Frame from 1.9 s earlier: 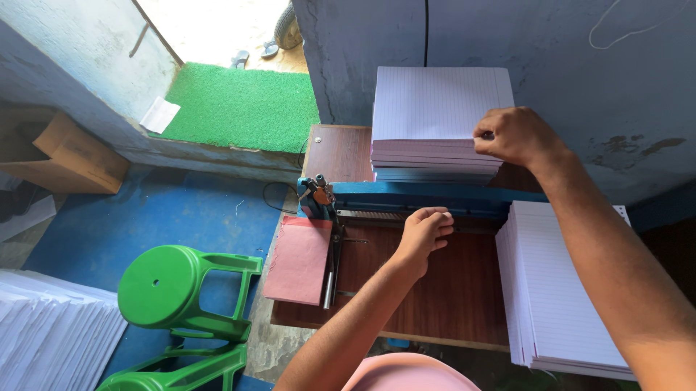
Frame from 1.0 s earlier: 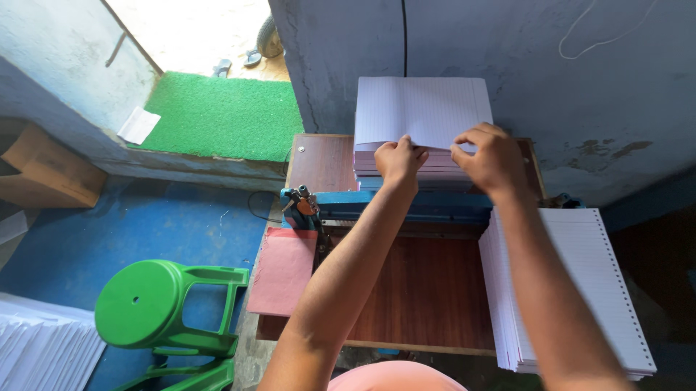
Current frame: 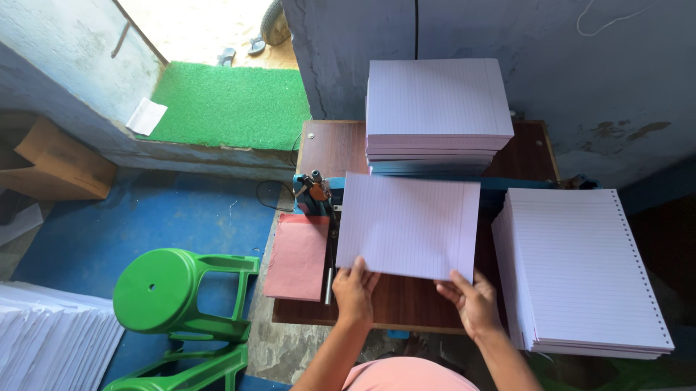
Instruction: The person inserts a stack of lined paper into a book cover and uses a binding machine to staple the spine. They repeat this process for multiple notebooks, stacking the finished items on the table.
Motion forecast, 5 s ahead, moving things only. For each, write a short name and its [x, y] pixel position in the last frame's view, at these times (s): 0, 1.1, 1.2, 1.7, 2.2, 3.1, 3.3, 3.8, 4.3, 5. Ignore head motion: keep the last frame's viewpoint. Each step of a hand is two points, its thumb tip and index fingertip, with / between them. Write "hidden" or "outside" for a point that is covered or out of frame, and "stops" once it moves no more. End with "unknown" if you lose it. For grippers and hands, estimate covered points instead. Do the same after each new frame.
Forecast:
thin bundle of lined paper: [409, 226] [395, 247] [394, 247] [394, 247] [392, 249] [391, 249] [391, 250] [392, 250] [395, 252] [411, 257]
left hand: [360, 261]/[363, 261] [355, 264]/[360, 265] [356, 264]/[361, 265] [360, 266]/[358, 271] [361, 279]/[360, 275] [360, 278]/[358, 276] [359, 278]/[357, 276] [356, 271]/[360, 272] [361, 280]/[364, 283] [415, 280]/[421, 262]
right hand: [453, 273]/[448, 268] [449, 271]/[445, 267] [449, 271]/[446, 265] [449, 270]/[449, 261] [445, 275]/[447, 262] [442, 279]/[446, 262] [442, 275]/[445, 260] [443, 275]/[450, 264] [429, 275]/[426, 280] [450, 273]/[436, 276]

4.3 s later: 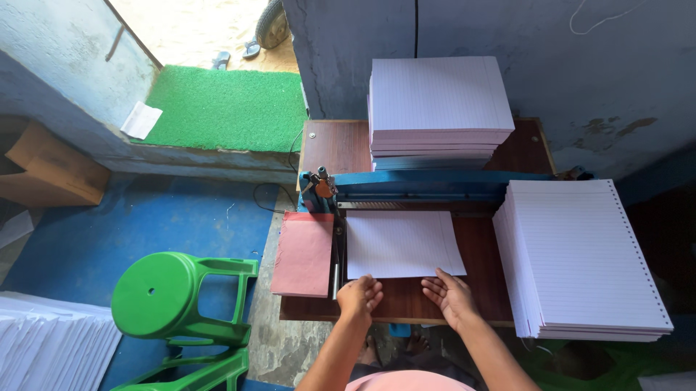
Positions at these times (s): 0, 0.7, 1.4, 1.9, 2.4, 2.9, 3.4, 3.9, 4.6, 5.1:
thin bundle of lined paper: [402, 243] [420, 246] [460, 208] [576, 243] [598, 251] [599, 250] [607, 242] [589, 242] stops
left hand: [369, 272]/[371, 276] [424, 269]/[430, 251] [418, 203]/[423, 196] [530, 224]/[518, 217] [551, 228]/[538, 225] [556, 231]/[534, 213] [534, 218]/[509, 205] [489, 174]/[467, 168] [473, 175]/[455, 169] [457, 128]/[457, 128]
right hand: [436, 264]/[432, 270] [458, 261]/[444, 265] [510, 233]/[504, 229] [627, 258]/[629, 255] [639, 264]/[649, 261] [638, 267]/[658, 261] [645, 204]/[668, 190] [495, 131]/[497, 120] [488, 125]/[489, 123] [493, 118]/[493, 117]

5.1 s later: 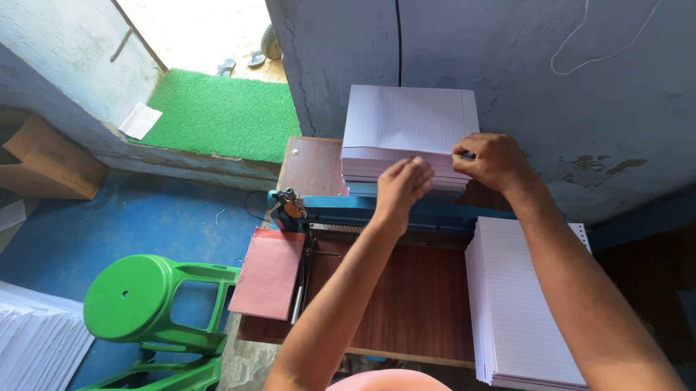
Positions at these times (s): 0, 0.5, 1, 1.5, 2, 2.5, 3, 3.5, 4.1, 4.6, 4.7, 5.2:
thin bundle of lined paper: [411, 119] [411, 122] [400, 151] [385, 214] [374, 281] [372, 270] stops
left hand: [417, 162]/[421, 161] [385, 144]/[394, 153] [367, 178]/[374, 190] [344, 255]/[352, 259] [345, 312]/[347, 322] [344, 298]/[350, 304] [342, 287]/[347, 292] [343, 293]/[345, 295] [339, 297]/[343, 297] stops
right hand: [455, 156]/[456, 154] [448, 157]/[454, 153] [455, 186]/[443, 188] [426, 264]/[422, 258] [416, 319]/[412, 317] [411, 303]/[408, 302] [419, 299]/[421, 289] [418, 298]/[418, 295] stops

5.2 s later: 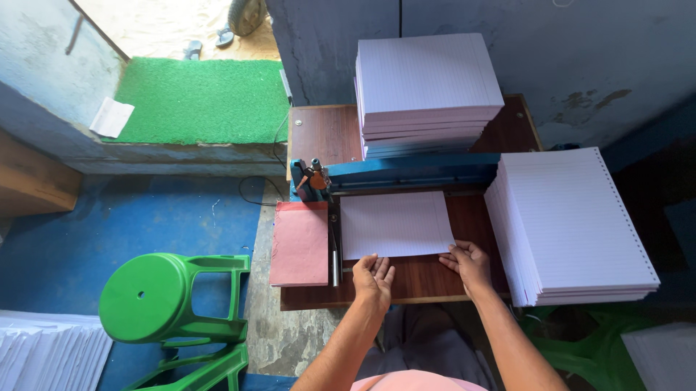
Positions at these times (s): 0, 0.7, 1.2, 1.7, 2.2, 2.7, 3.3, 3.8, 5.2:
thin bundle of lined paper: [396, 225] [394, 224] [402, 230] [415, 226] [438, 194] [522, 210] [587, 221] [594, 220] [593, 216]
left hand: [373, 257]/[375, 258] [371, 250]/[377, 253] [407, 278]/[399, 263] [420, 245]/[429, 223] [402, 184]/[407, 174] [466, 187]/[467, 180] [544, 191]/[534, 187] [540, 190]/[527, 196] [544, 196]/[492, 197]
right hand: [449, 240]/[447, 238] [449, 238]/[442, 242] [438, 251]/[434, 257] [451, 236]/[436, 243] [477, 214]/[473, 201] [575, 220]/[569, 208] [631, 227]/[634, 216] [632, 227]/[634, 215] [604, 170]/[624, 150]

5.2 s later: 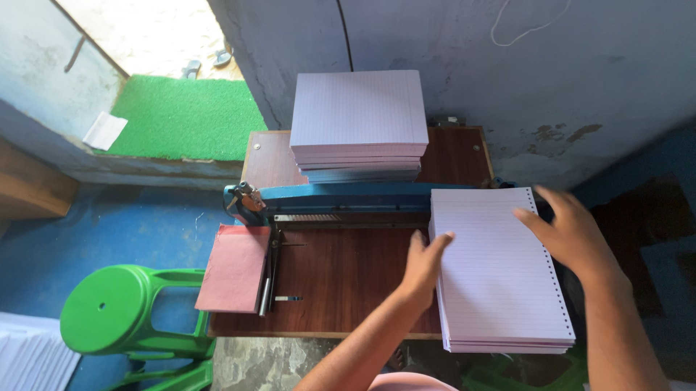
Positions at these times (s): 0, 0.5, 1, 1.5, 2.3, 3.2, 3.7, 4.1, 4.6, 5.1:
thin bundle of lined paper: [359, 108] [359, 108] [357, 105] [357, 102] [357, 105] [337, 218] [339, 267] [338, 255] stops
left hand: [453, 238]/[417, 233] [394, 224]/[387, 221] [369, 224]/[370, 219] [361, 203]/[368, 199] [334, 130]/[343, 134] [301, 261]/[309, 261] [315, 299]/[321, 305] [313, 282]/[322, 282] [309, 274]/[317, 274] [306, 274]/[310, 282]
right hand: [517, 213]/[545, 193] [394, 145]/[394, 134] [385, 142]/[387, 139] [390, 137]/[392, 135] [381, 137]/[388, 133] [379, 260]/[375, 257] [376, 295]/[377, 297] [374, 279]/[374, 280] [386, 279]/[386, 272] [385, 279]/[386, 271]

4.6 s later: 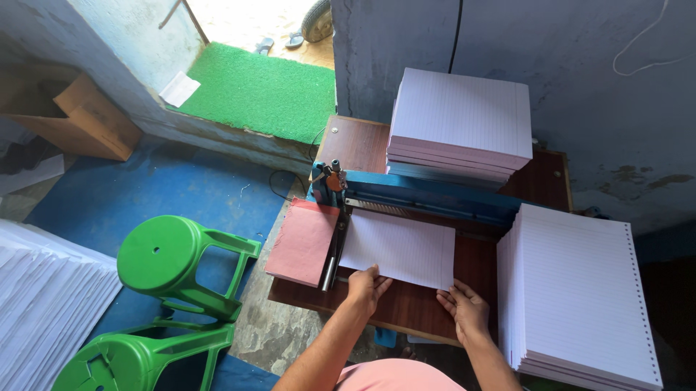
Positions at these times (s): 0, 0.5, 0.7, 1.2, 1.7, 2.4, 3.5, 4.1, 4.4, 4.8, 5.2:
thin bundle of lined paper: [399, 248] [399, 248] [401, 250] [400, 250] [399, 250] [399, 250] [401, 248] [408, 255] [419, 241] [458, 210] [516, 247]
left hand: [374, 263]/[379, 265] [372, 262]/[368, 271] [371, 263]/[370, 271] [373, 269]/[373, 273] [371, 272]/[375, 274] [372, 273]/[374, 273] [370, 270]/[374, 274] [403, 286]/[417, 263] [404, 257]/[418, 237] [413, 208]/[421, 200] [471, 226]/[474, 221]
right hand: [451, 285]/[449, 278] [451, 284]/[450, 277] [443, 288]/[449, 274] [441, 289]/[449, 275] [439, 287]/[447, 273] [439, 286]/[448, 273] [432, 274]/[429, 277] [441, 281]/[437, 286] [471, 267]/[456, 259] [490, 245]/[486, 237] [564, 277]/[559, 274]

